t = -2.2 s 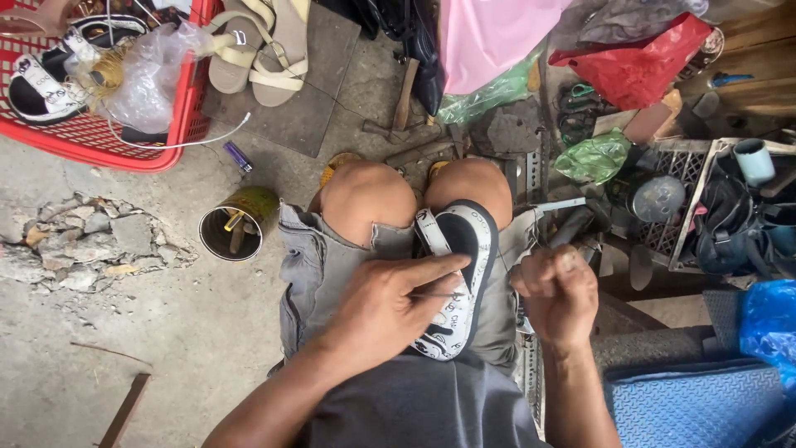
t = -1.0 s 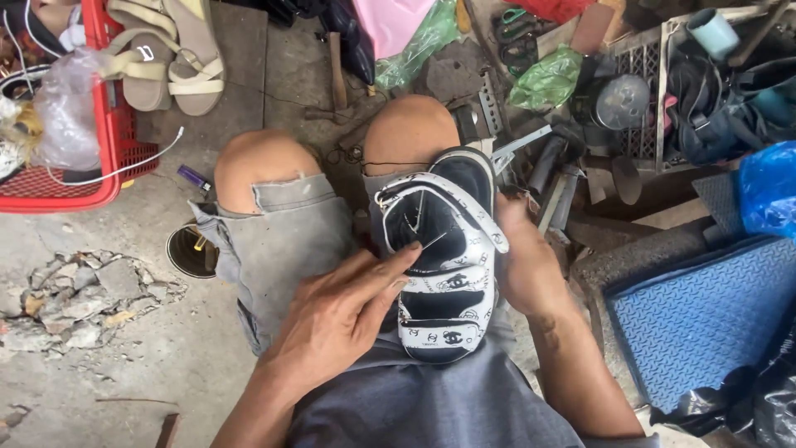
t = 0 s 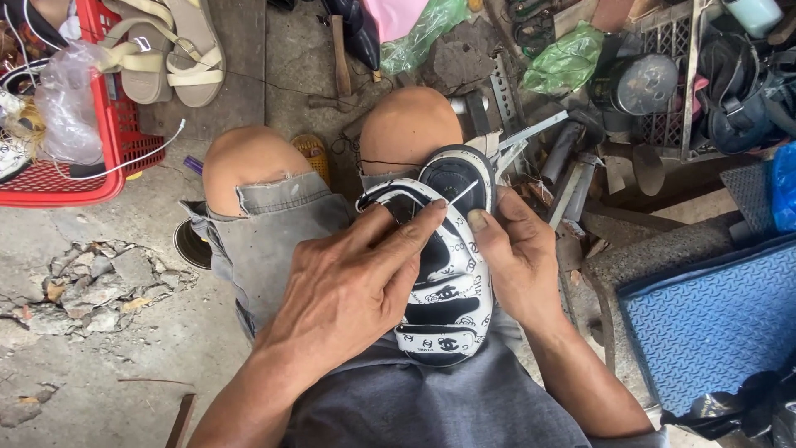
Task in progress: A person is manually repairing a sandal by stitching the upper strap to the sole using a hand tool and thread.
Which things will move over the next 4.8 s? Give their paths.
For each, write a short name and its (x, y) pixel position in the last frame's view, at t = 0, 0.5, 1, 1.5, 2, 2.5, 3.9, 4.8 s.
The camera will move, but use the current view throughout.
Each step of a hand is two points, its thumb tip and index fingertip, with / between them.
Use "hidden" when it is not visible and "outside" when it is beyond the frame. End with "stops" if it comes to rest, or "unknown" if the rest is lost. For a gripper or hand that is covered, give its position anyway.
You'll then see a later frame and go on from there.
black and white patterned sandal: (448, 259) (442, 263) (357, 266) (357, 241) (364, 279) (370, 280) (366, 272) (374, 295)
stitching awl: (448, 204) (441, 205) (310, 212) (332, 186) (311, 204) (326, 185) (327, 184) (341, 199)
black stitching thread: (386, 164) (386, 164) (386, 164) (386, 164) (386, 164) hidden (409, 175) hidden
left hand: (413, 254)/(442, 201) (406, 256)/(435, 201) (285, 245)/(305, 216) (298, 213)/(329, 183) (305, 228)/(319, 203) (317, 195)/(339, 183) (329, 195)/(336, 168) (356, 210)/(340, 199)
right hand: (476, 214)/(462, 201) (470, 220)/(458, 202) (339, 237)/(378, 205) (333, 230)/(373, 179) (337, 241)/(382, 233) (333, 228)/(383, 218) (420, 211)/(409, 196) (417, 207)/(352, 180)

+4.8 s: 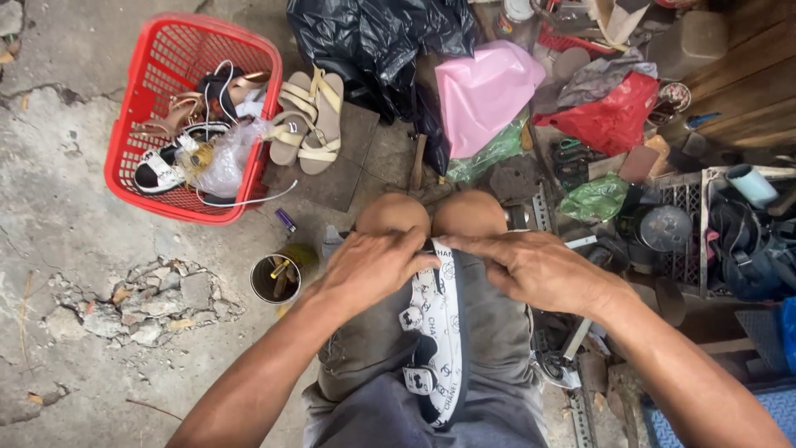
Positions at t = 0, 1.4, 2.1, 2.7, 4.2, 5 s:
stitching awl: (425, 251) (404, 255) (406, 257) hidden (347, 231) (423, 277)
left hand: (439, 260)/(421, 253) (405, 265)/(412, 252) (407, 259)/(398, 260) (390, 236)/(396, 254) (380, 250)/(389, 252) (426, 282)/(419, 291)
right hand: (488, 264)/(443, 236) (430, 309)/(465, 245) (432, 316)/(466, 279) (451, 318)/(469, 310) (504, 299)/(502, 313) (492, 327)/(485, 306)

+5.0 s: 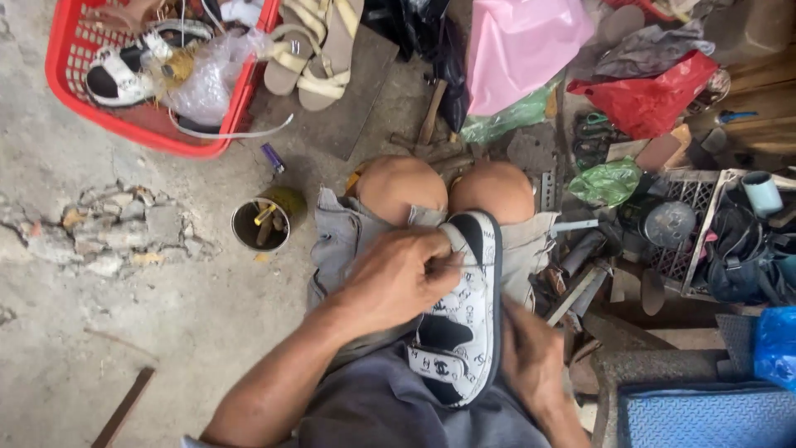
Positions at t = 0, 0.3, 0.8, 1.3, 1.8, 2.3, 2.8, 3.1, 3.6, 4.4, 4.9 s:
black and white patterned sandal: (463, 311) (464, 308) (488, 325) (487, 314) (499, 312) (496, 314) (464, 314) (464, 306) (462, 315) (434, 320) (451, 320)
stitching awl: (450, 263) (401, 214) (470, 279) (466, 264) (488, 258) (484, 261) (453, 246) (461, 234) (457, 230) hidden hidden
left hand: (453, 268)/(443, 278) (381, 243)/(397, 228) (442, 312)/(469, 276) (435, 302)/(461, 263) (456, 295)/(482, 256) (449, 291)/(479, 258) (415, 259)/(453, 247) (422, 255)/(458, 233) (445, 240)/(456, 224) (407, 255)/(418, 250) (438, 243)/(463, 228)
right hand: (504, 315)/(500, 292) (516, 300)/(505, 268) (490, 314)/(486, 274) (502, 273)/(484, 261) (515, 282)/(493, 272) (509, 282)/(489, 278) (460, 288)/(484, 270) (459, 278)/(488, 278) (453, 276)/(479, 273) (486, 275)/(475, 217) (592, 347)/(571, 335)

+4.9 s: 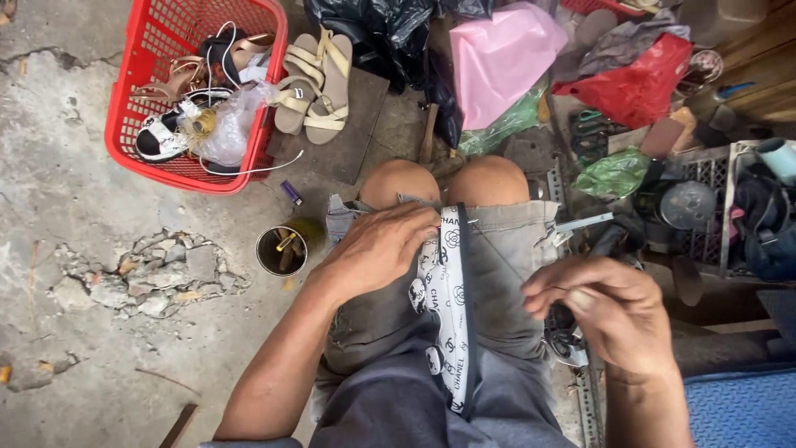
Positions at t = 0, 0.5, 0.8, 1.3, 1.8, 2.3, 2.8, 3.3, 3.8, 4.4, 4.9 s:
black and white patterned sandal: (448, 305) (446, 302) (455, 312) (463, 298) (463, 300) (448, 302) (464, 308) (466, 303) (469, 310) stops
stitching awl: hidden hidden hidden (444, 224) (433, 225) (330, 254) (377, 232) (425, 226) (434, 227) (352, 231) (461, 208)
black stitching thread: (500, 256) (476, 222) (467, 224) (453, 226) (440, 228) (395, 238) (402, 226) hidden hidden hidden hidden
left hand: (425, 230)/(447, 216) (424, 222)/(452, 212) (446, 230)/(466, 223) (460, 238)/(430, 213) (458, 234)/(412, 217) (361, 249)/(329, 261) (405, 230)/(381, 248) (416, 236)/(432, 221) (431, 226)/(419, 235) (437, 225)/(429, 225) (467, 235)/(450, 219)
right hand: (572, 298)/(552, 292) (488, 247)/(480, 211) (506, 247)/(480, 201) (503, 246)/(462, 209) (489, 231)/(455, 204) (496, 240)/(447, 209) (519, 275)/(499, 266) (490, 280)/(494, 222) (477, 298)/(503, 275) (483, 303)/(511, 280) (480, 303)/(512, 281)

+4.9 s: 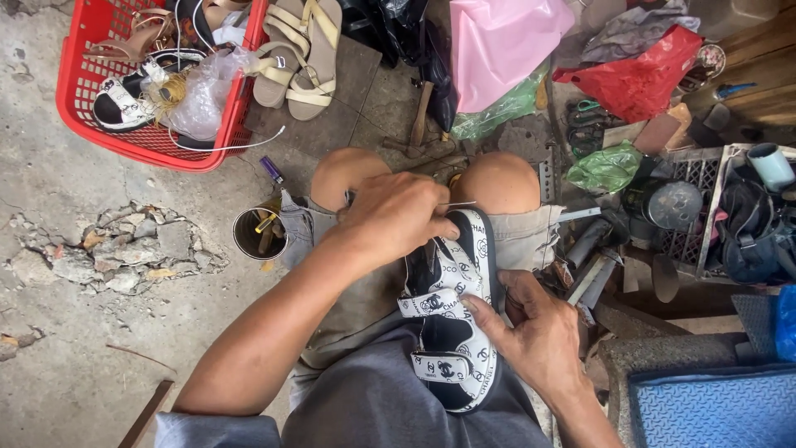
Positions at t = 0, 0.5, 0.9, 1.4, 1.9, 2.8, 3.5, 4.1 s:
black and white patterned sandal: (454, 309) (454, 305) (447, 299) (446, 292) (454, 301) (497, 303) (549, 290) (575, 306)
stitching awl: (453, 205) (455, 204) (254, 212) (355, 220) (422, 226) (444, 240) (381, 185) (467, 233)
black stitching thread: hidden hidden (382, 232) (427, 239) hidden hidden hidden hidden
left hand: (457, 236)/(440, 216) (450, 235)/(444, 229) (353, 251)/(352, 250) (411, 208)/(402, 206) (426, 227)/(432, 233) (440, 233)/(457, 211) (379, 205)/(391, 174) (440, 265)/(480, 231)
right hand: (466, 307)/(499, 283) (467, 302)/(503, 280) (454, 293)/(489, 268) (565, 285)/(576, 320) (515, 267)/(510, 242) (540, 265)/(495, 250) (567, 338)/(609, 268) (591, 366)/(674, 269)

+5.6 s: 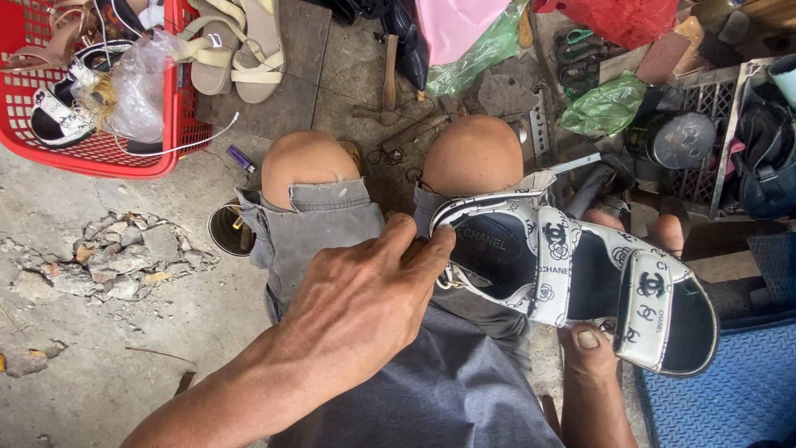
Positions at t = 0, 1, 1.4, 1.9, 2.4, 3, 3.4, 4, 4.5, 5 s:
black and white patterned sandal: (572, 276) (422, 287) (424, 283) (417, 292) (360, 324) (378, 313) (389, 312) (397, 311) (385, 301) (399, 307)
stitching awl: (450, 230) hidden hidden hidden hidden hidden hidden hidden (344, 234) (267, 267)
black stitching thread: hidden (433, 379) (447, 356) (437, 379) (451, 340) (453, 271) (454, 224) (394, 228) (353, 230) (335, 238)
left hand: (425, 276)/(445, 227) (358, 236)/(362, 247) (367, 244)/(374, 253) (381, 255)/(402, 234) (323, 269)/(356, 245) (334, 251)/(356, 230) (361, 231)/(369, 233) (356, 237)/(379, 221) (373, 244)/(327, 236) (298, 269)/(251, 293)
right hand: (586, 335)/(654, 223) (411, 375)/(396, 350) (404, 368)/(398, 345) (432, 363)/(395, 346) (470, 336)/(443, 306) (433, 265)/(430, 253) (455, 253)/(449, 234) (451, 254)/(412, 197) (440, 239)/(404, 199) (456, 246)/(437, 201)

